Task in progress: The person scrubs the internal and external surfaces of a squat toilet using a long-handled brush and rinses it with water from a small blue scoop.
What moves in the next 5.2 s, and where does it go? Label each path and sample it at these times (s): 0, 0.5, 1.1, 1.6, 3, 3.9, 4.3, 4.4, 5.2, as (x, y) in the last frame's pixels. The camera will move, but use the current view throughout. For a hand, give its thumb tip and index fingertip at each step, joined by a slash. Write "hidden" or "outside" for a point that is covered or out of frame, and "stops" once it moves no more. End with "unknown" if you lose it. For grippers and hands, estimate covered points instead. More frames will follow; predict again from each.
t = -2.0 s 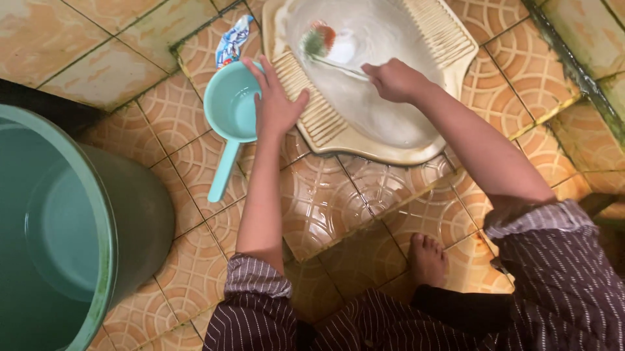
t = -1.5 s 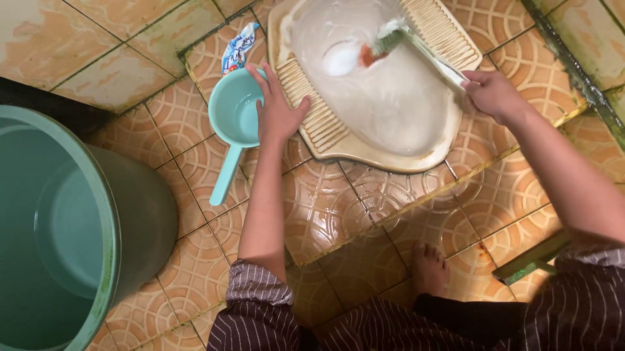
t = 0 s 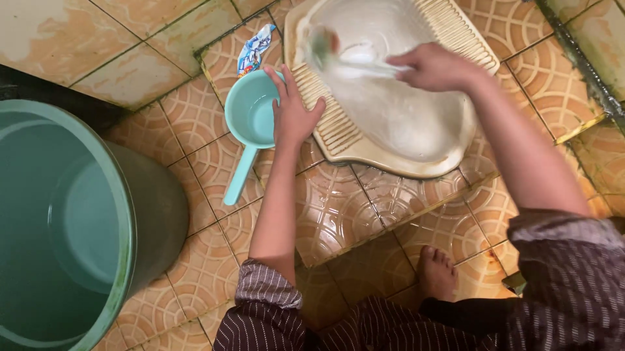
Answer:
long-handled toilet brush with red and green bristles: (350, 65) (415, 128) (415, 129) (402, 74) (399, 78) (422, 98) (398, 135) (413, 131) (357, 86)
left hand: (323, 100)/(280, 64) (323, 100)/(278, 65) (323, 98)/(278, 63) (324, 97)/(278, 61) (325, 97)/(279, 61) (309, 92)/(271, 65) (303, 95)/(282, 97) (303, 96)/(283, 100) (306, 96)/(286, 104)
right hand: (398, 80)/(388, 62) (480, 128)/(458, 121) (470, 128)/(467, 125) (436, 98)/(438, 94) (444, 107)/(428, 96) (463, 130)/(445, 122) (460, 145)/(451, 141) (470, 137)/(466, 139) (415, 92)/(404, 85)

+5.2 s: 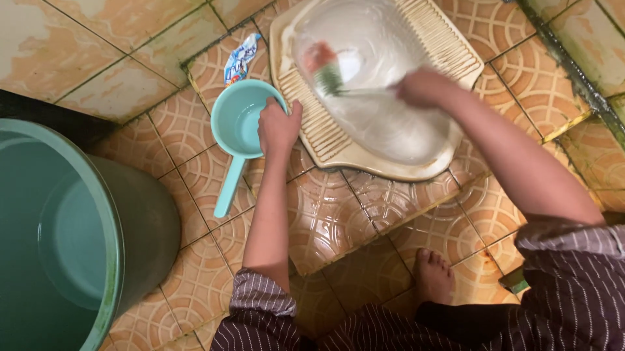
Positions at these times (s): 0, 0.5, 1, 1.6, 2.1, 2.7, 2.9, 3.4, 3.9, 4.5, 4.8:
long-handled toilet brush with red and green bristles: (350, 92) (363, 94) (394, 81) (407, 92) (392, 133) (400, 138) (404, 111) (367, 82) (350, 94) (361, 87) (352, 83)
right hand: (406, 96)/(396, 90) (413, 101)/(400, 94) (433, 112)/(417, 101) (439, 122)/(431, 116) (467, 136)/(446, 133) (473, 141)/(469, 140) (452, 127)/(444, 124) (409, 94)/(400, 88) (406, 95)/(394, 90) (402, 92)/(393, 85) (399, 89)/(391, 85)

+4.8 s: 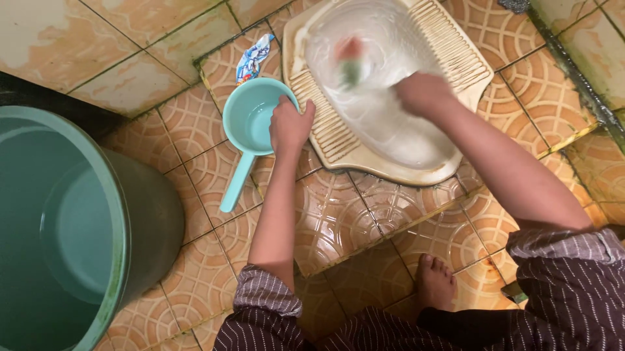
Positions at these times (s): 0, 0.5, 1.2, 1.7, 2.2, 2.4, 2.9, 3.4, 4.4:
long-handled toilet brush with red and green bristles: (361, 86) (381, 63) (392, 63) (371, 70) (354, 88) (382, 66) (365, 94) (401, 88) (412, 122)
right hand: (408, 93)/(400, 89) (412, 84)/(404, 79) (425, 83)/(417, 78) (419, 67)/(421, 66) (409, 86)/(404, 83) (411, 86)/(406, 81) (424, 96)/(416, 91) (449, 102)/(436, 97) (454, 116)/(453, 115)

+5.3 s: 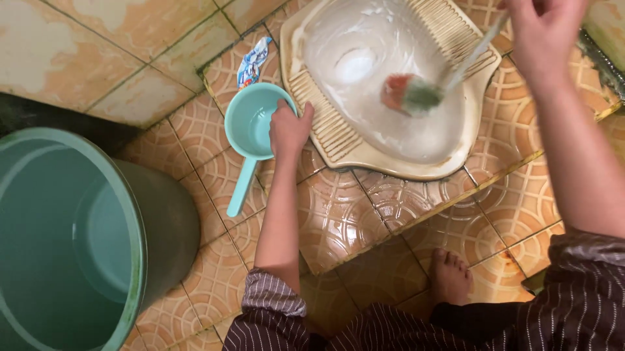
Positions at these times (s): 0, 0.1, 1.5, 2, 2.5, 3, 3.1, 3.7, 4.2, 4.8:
long-handled toilet brush with red and green bristles: (452, 80) (456, 91) (393, 82) (360, 56) (359, 19) (408, 85) (435, 87) (407, 66) (348, 49) (353, 38)
right hand: (510, 5)/(505, 10) (484, 23)/(478, 31) (461, 16)/(451, 24) (405, 31)/(391, 39) (401, 7)/(390, 15) (429, 52)/(425, 59) (451, 64)/(455, 61) (410, 94)/(409, 84) (375, 101)/(359, 93) (385, 81)/(368, 77)

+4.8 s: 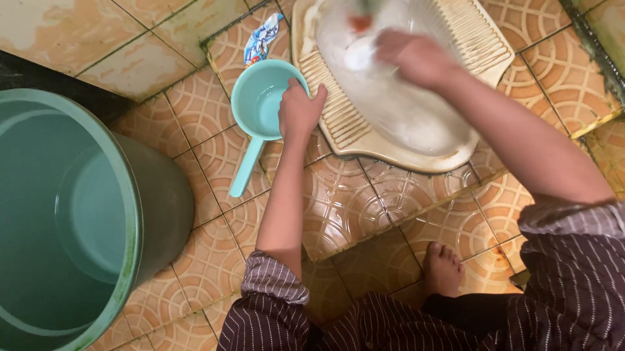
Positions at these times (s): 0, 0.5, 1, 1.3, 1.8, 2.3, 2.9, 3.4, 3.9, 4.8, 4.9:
long-handled toilet brush with red and green bristles: (372, 20) (433, 81) (414, 56) (427, 41) (422, 102) (478, 99) (426, 83) (436, 44) (408, 74) (442, 60) (431, 86)
right hand: (400, 68)/(384, 61) (447, 49)/(456, 49) (425, 43)/(429, 46) (431, 35)/(434, 40) (466, 65)/(468, 70) (522, 35)/(522, 42) (476, 41)/(476, 45) (460, 20)/(459, 27) (443, 39)/(446, 41) (481, 38)/(481, 50) (477, 57)/(477, 64)

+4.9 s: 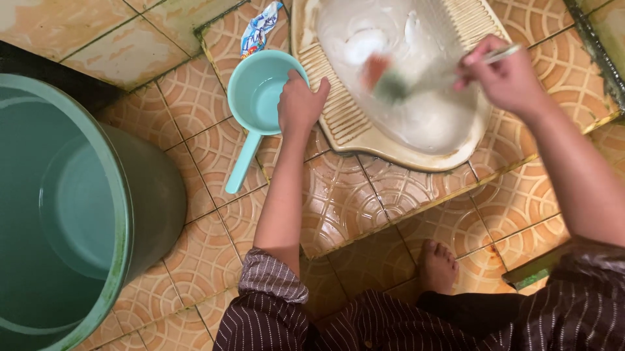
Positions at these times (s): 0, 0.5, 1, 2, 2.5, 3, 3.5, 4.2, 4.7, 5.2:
long-handled toilet brush with red and green bristles: (430, 82) (482, 98) (424, 83) (456, 89) (463, 91) (452, 115) (423, 66) (423, 61) (423, 66) (429, 62)
right hand: (477, 53)/(477, 61) (518, 50)/(516, 61) (485, 46)/(477, 53) (515, 22)/(509, 43) (522, 44)/(504, 79) (470, 99)/(467, 115) (371, 130)/(389, 140) (372, 110)/(385, 121) (365, 114)/(379, 120) (368, 114)/(381, 118)

